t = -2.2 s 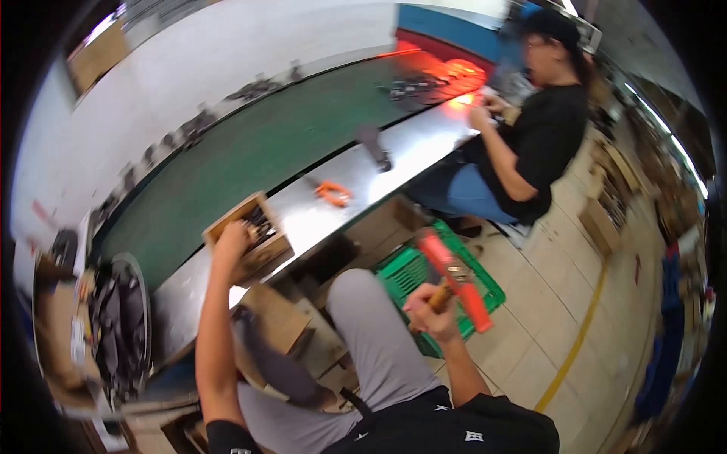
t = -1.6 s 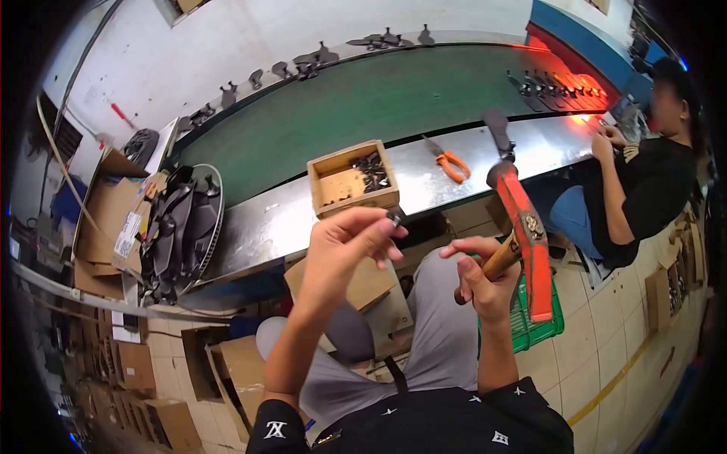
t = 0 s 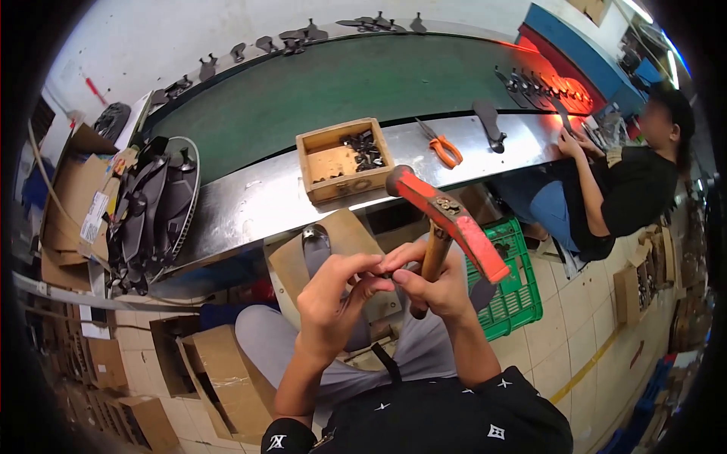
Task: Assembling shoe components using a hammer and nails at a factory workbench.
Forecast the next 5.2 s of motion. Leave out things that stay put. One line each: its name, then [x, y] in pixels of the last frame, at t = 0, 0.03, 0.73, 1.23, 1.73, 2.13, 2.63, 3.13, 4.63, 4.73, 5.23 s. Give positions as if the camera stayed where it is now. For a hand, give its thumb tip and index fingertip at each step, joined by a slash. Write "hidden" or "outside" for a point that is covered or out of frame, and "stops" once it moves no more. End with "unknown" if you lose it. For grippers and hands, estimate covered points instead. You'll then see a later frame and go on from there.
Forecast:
red-headed hammer with wooden handle: [441, 233] [441, 232] [333, 207] [320, 239] [364, 239] [375, 252] [429, 266] [341, 247] [344, 274] stops
orange-handled pliers: [440, 144] [440, 144] [440, 144] [440, 144] [440, 144] [440, 144] [440, 144] [440, 144] [431, 263] [421, 300] [410, 319]
dark heeled shoe sole: [329, 278] [329, 278] [353, 297] [355, 304] [357, 302] [356, 303] [359, 302] [363, 370] [376, 374] [377, 377] [384, 383]
small black heel tip: [384, 274] [386, 276] [327, 236] [326, 238] [333, 244] [331, 245] [335, 245] [359, 321] [363, 319] [368, 329] [376, 327]
left hand: [376, 279]/[367, 253] [372, 281]/[365, 253] [336, 249]/[324, 239] [333, 256]/[321, 244] [334, 255]/[331, 240] [333, 256]/[327, 237] [347, 259]/[306, 214] [367, 340]/[370, 328] [374, 332]/[380, 340] [377, 336]/[383, 342] [387, 346]/[387, 349]
right hand: [399, 275]/[395, 266] [399, 277]/[394, 268] [336, 236]/[331, 224] [339, 252]/[335, 239] [374, 268]/[367, 249] [373, 289]/[369, 264] [409, 292]/[394, 270] [370, 264]/[363, 234] [459, 261]/[442, 255] [436, 313]/[430, 302] [450, 329]/[436, 313]

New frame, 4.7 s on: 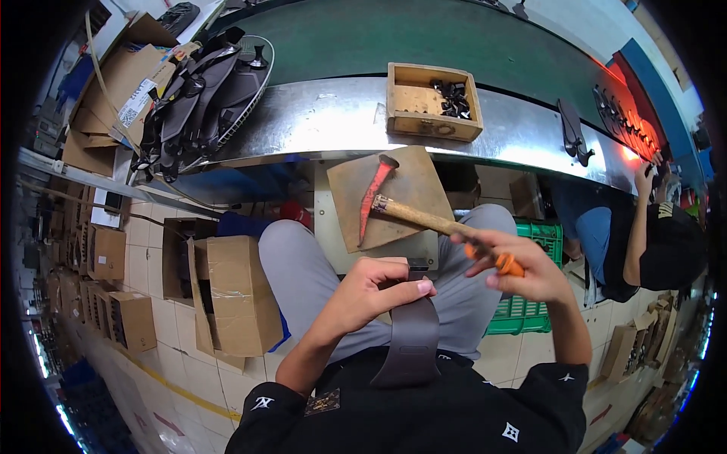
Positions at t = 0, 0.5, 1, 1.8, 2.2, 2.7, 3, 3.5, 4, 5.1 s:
orange-handled pliers: [491, 257] [473, 273] [468, 275] [466, 278] [466, 276] [465, 279] [465, 279] [463, 281] [459, 283] [520, 124]
small black heel tip: [417, 274] [425, 275] [423, 273] [416, 275] [419, 274] [417, 276] [416, 275] [412, 273] [408, 273] [399, 245]
left hand: [426, 283]/[426, 292] [433, 297]/[427, 302] [432, 294]/[410, 303] [422, 292]/[407, 306] [428, 295]/[416, 307] [427, 294]/[418, 306] [426, 293]/[416, 306] [421, 290]/[408, 303] [417, 289]/[404, 305] [411, 262]/[417, 270]
right hand: [492, 277]/[486, 265] [498, 299]/[489, 278] [487, 309]/[486, 282] [483, 311]/[484, 287] [484, 309]/[488, 285] [484, 310]/[486, 287] [484, 310]/[487, 288] [478, 313]/[482, 293] [473, 315]/[483, 298] [676, 283]/[633, 174]

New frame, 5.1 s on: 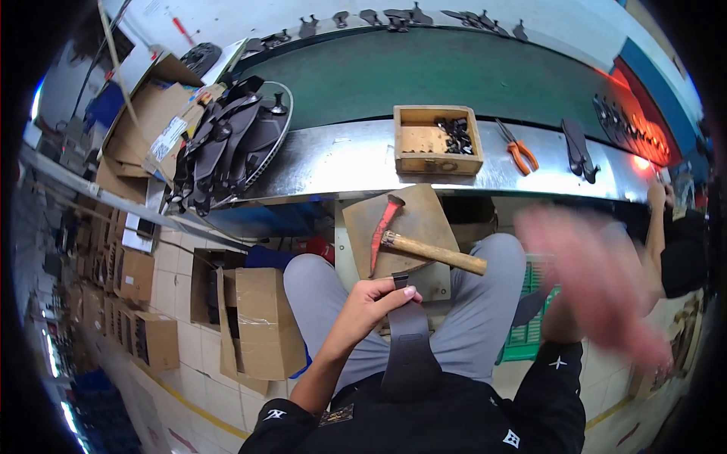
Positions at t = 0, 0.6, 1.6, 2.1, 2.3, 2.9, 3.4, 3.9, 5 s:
red-headed hammer with wooden handle: [411, 245] [397, 242] [430, 243] [468, 218] [477, 201] [405, 239] stops
dark heeled shoe sole: [409, 340] [384, 326] [423, 273] [418, 275] [412, 274] [412, 354] [549, 316] [542, 314] [456, 362]
small black heel tip: [400, 277] [364, 273] [389, 237] [399, 225] [407, 241] [399, 296] [596, 273] hidden [448, 294]
left hand: [411, 291]/[418, 298] [380, 282]/[388, 271] [410, 250]/[392, 211] [406, 252]/[390, 217] [405, 255]/[400, 242] [405, 315]/[406, 309] outside [329, 348]/[412, 338] [449, 325]/[444, 255]
right hand: [633, 281]/[560, 189] [420, 265]/[428, 242] [450, 282]/[453, 277] [462, 266]/[465, 263] [475, 245]/[477, 239] [435, 323]/[428, 301] [569, 301]/[564, 291] [547, 317]/[549, 314] [484, 418]/[484, 402]

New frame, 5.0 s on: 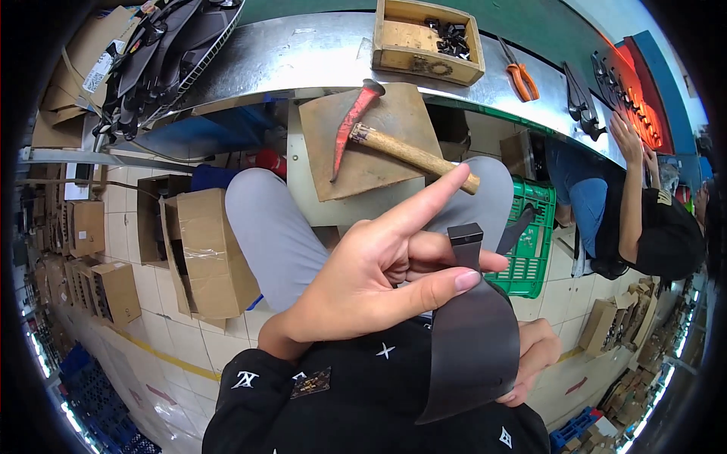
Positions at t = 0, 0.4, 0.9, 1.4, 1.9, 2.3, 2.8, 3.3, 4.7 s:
red-headed hammer with wooden handle: [386, 144] [386, 144] [386, 144] [386, 144] [386, 144] [386, 144] [386, 144] [448, 161] [513, 172]
dark heeled shoe sole: [471, 335] [490, 329] [223, 14] hidden hidden hidden hidden hidden hidden
small black heel tip: [465, 233] [482, 228] hidden hidden hidden hidden hidden hidden hidden
dark heeled shoe sole: hidden hidden hidden hidden [589, 103] [602, 81] [324, 216] [350, 176] [365, 184]
left hand: [467, 282]/[457, 174] [474, 276]/[458, 142] [132, 51]/[120, 49] [110, 88]/[101, 94] [92, 120]/[84, 112] [101, 141]/[88, 102] [335, 138]/[319, 100] [352, 114]/[341, 92] [428, 20]/[433, 18]
right hand: [488, 396]/[492, 379] [500, 386]/[500, 370] [524, 202]/[505, 201] [498, 196]/[489, 203] [589, 142]/[594, 144] [614, 108]/[618, 99] [402, 215]/[438, 118] [467, 193]/[477, 189] [492, 161]/[482, 151]

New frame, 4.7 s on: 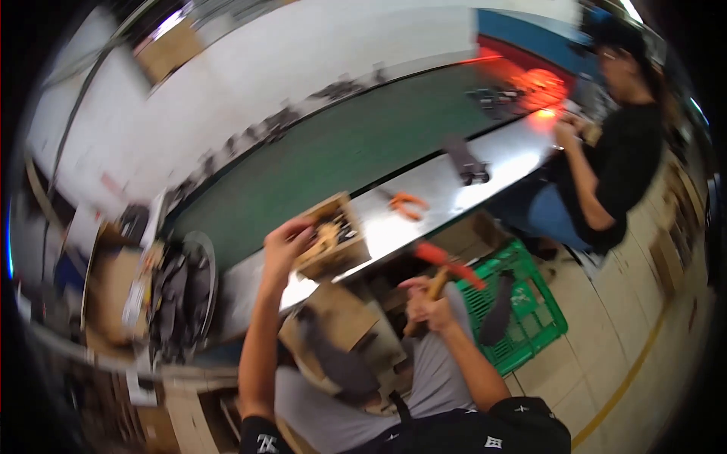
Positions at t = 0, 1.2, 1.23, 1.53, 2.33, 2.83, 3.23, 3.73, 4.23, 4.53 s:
red-headed hammer with wooden handle: [441, 278] [313, 290] [313, 292] [310, 307] [309, 296] [311, 322] [324, 322] [326, 302] [338, 337] [338, 337]
dark heeled shoe sole: [335, 358] [344, 355] [344, 356] [348, 362] [343, 363] [348, 363] [346, 362] [345, 362] [361, 427] [370, 432]
small black heel tip: hidden [309, 310] [309, 312] [310, 313] [313, 316] [315, 318] [316, 321] [317, 325] [331, 384] [343, 393]
left hand: [308, 231]/[311, 224] [317, 319]/[307, 312] [317, 321]/[306, 314] [319, 324]/[307, 317] [317, 324]/[309, 312] [318, 325]/[315, 315] [329, 332]/[284, 303] [316, 328]/[311, 316] [335, 398]/[342, 405] [347, 399]/[369, 406]
right hand: [413, 287]/[405, 285] [315, 314]/[313, 303] [316, 315]/[313, 303] [322, 321]/[315, 310] [320, 315]/[318, 307] [328, 342]/[325, 326] [344, 345]/[343, 337] [332, 325]/[333, 316] [347, 351]/[329, 332] [343, 381]/[333, 392]

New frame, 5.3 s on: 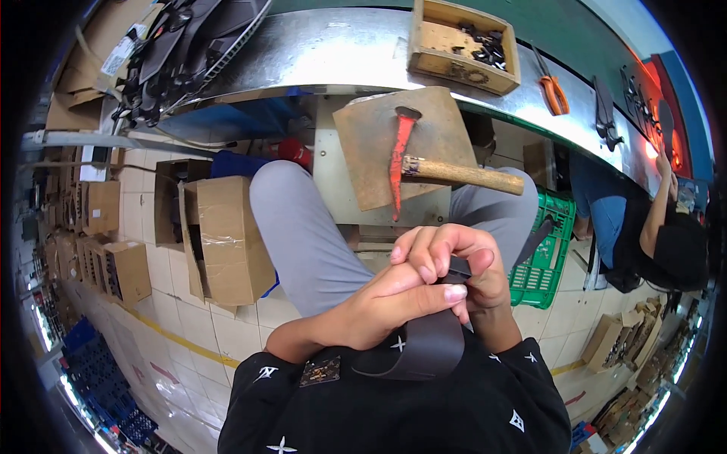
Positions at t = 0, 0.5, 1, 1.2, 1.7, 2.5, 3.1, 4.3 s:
red-headed hammer with wooden handle: [436, 169] [436, 169] [436, 169] [436, 169] [436, 169] [436, 169] [436, 169] [462, 178]
dark heeled shoe sole: [429, 339] [408, 283] [98, 57] hidden hidden hidden hidden hidden
small black heel tip: [458, 268] [405, 170] hidden hidden hidden hidden hidden hidden
dark heeled shoe sole: hidden hidden hidden hidden hidden [617, 123] [617, 123] [380, 198]
left hand: [455, 290]/[462, 309] [415, 185]/[433, 203] [93, 81]/[92, 89] [111, 73]/[108, 73] [586, 225]/[599, 178] outside/[541, 448] [595, 445]/[593, 433] [354, 154]/[353, 120]
right hand: [506, 262]/[437, 278] [479, 196]/[436, 169] [545, 190]/[526, 175] [542, 193]/[532, 182] [542, 199]/[532, 193] [536, 198]/[527, 192] [618, 130]/[616, 133] [487, 196]/[495, 166]

